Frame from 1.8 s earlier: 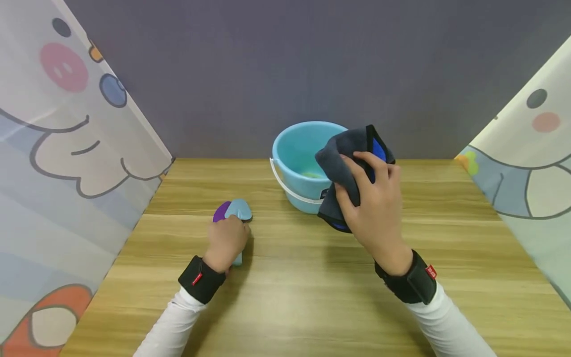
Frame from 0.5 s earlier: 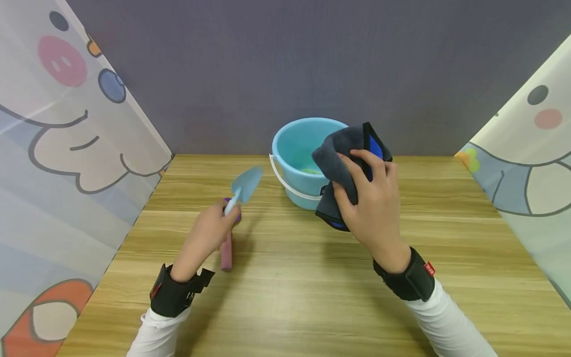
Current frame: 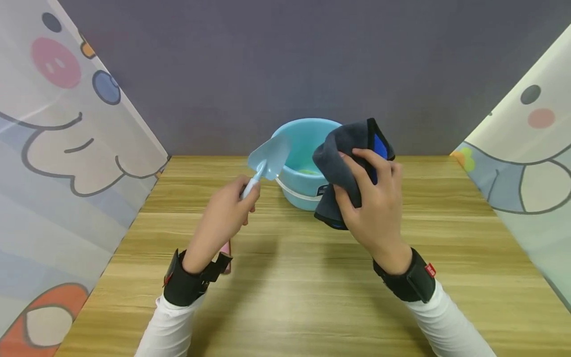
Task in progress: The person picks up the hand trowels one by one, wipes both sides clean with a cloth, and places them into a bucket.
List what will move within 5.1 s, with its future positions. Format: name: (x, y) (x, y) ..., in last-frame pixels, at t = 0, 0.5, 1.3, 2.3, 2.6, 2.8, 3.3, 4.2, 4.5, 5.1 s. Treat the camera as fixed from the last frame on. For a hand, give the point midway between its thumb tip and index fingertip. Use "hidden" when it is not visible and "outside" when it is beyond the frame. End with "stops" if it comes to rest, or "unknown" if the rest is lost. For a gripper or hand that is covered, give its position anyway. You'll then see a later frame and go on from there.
dark gray and blue cloth: (350, 165) (348, 166) (337, 171) (344, 170) (347, 168) (349, 166) (355, 162) (361, 159) stops
light blue hand trowel: (262, 168) (306, 160) (305, 195) (309, 190) (312, 187) (314, 185) (317, 179) (308, 160) (304, 158) (298, 156)
left hand: (255, 193) (295, 183) (312, 196) (315, 193) (315, 192) (314, 193) (312, 194) (295, 184) (293, 180) (290, 169)
right hand: (341, 169) (338, 177) (328, 179) (334, 175) (337, 172) (339, 170) (351, 163) (352, 159) (351, 159) (357, 163)

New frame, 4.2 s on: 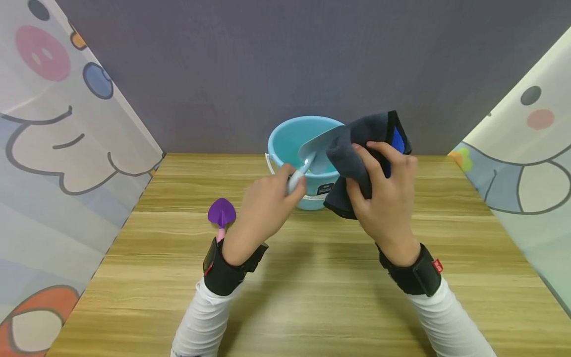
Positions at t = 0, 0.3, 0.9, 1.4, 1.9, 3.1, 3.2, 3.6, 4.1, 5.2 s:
dark gray and blue cloth: (367, 158) (368, 158) (372, 160) (371, 162) (342, 170) (346, 174) (346, 174) (350, 172) (358, 169) (373, 161)
light blue hand trowel: (310, 159) (307, 157) (301, 154) (304, 155) (317, 145) (311, 196) (312, 195) (314, 190) (322, 183) (330, 178)
left hand: (298, 183) (295, 180) (293, 168) (296, 167) (310, 177) (319, 187) stops
right hand: (357, 158) (357, 158) (364, 162) (363, 168) (334, 180) (336, 183) (336, 183) (340, 181) (351, 173) (367, 161)

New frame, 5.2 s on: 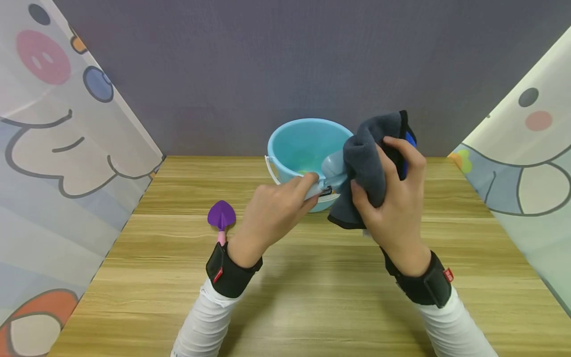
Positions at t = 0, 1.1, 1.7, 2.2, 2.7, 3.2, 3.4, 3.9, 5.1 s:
dark gray and blue cloth: (372, 163) (382, 158) (392, 156) (393, 157) (389, 158) (343, 176) (335, 178) (339, 180) (344, 175)
light blue hand trowel: (330, 179) (328, 177) (322, 172) (314, 163) (308, 157) (309, 157) (308, 161) (300, 188) (308, 188)
left hand: (315, 189) (313, 186) (309, 181) (302, 170) (299, 170) (302, 172) (306, 176) (312, 182) (315, 189)
right hand: (366, 163) (381, 150) (394, 148) (394, 149) (389, 155) (333, 187) (325, 189) (328, 184) (333, 176)

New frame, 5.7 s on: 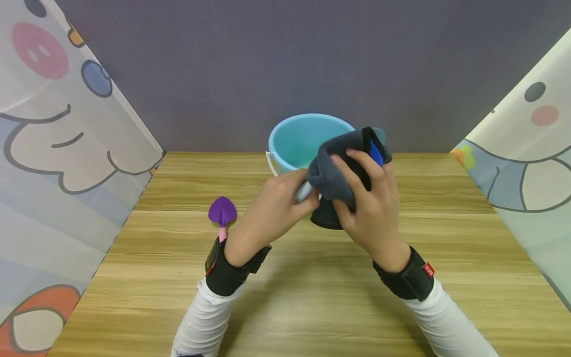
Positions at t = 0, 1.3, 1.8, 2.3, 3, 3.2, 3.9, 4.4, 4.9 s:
dark gray and blue cloth: (347, 173) (354, 168) (361, 165) (366, 162) (391, 145) (394, 144) (394, 146) (383, 151) (376, 154)
light blue hand trowel: (309, 185) (314, 180) (320, 172) (320, 166) (317, 154) (313, 150) (308, 142) hidden hidden
left hand: (315, 191) (318, 188) (315, 185) (307, 182) (299, 175) (295, 169) (295, 148) (308, 160) (310, 161)
right hand: (336, 173) (343, 168) (352, 165) (355, 162) (384, 140) (389, 137) (385, 140) (374, 146) (366, 149)

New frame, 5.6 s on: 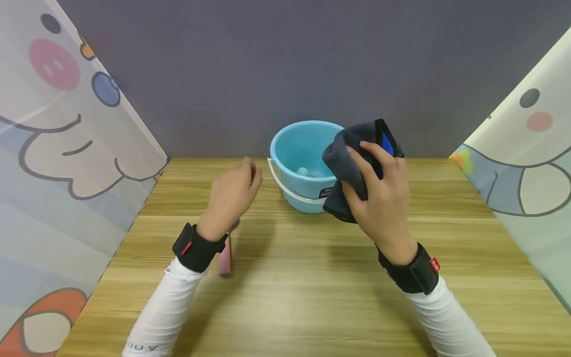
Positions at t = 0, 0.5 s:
purple trowel with pink handle: (226, 243) (226, 229)
left hand: (252, 176) (222, 254)

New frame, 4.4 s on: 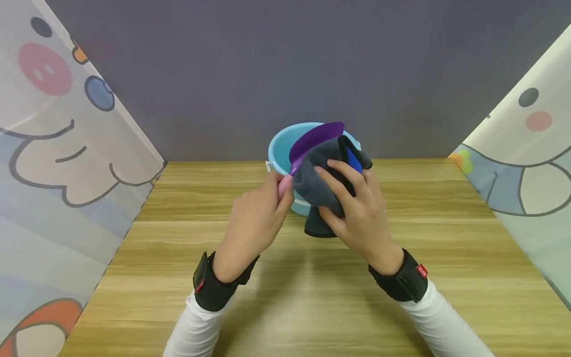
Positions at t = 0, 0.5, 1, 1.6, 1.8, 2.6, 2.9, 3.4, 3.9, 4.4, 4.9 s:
dark gray and blue cloth: (329, 179) (329, 180) (331, 180) (332, 181) (335, 181) (344, 176) (350, 175) stops
purple trowel with pink handle: (295, 167) (327, 140) (352, 142) (356, 142) (359, 141) (313, 196) (316, 192) (319, 188) stops
left hand: (285, 189) (298, 197) (303, 203) (302, 206) (305, 205) stops
right hand: (320, 186) (320, 188) (320, 188) (321, 189) (322, 188) (332, 180) (337, 178) stops

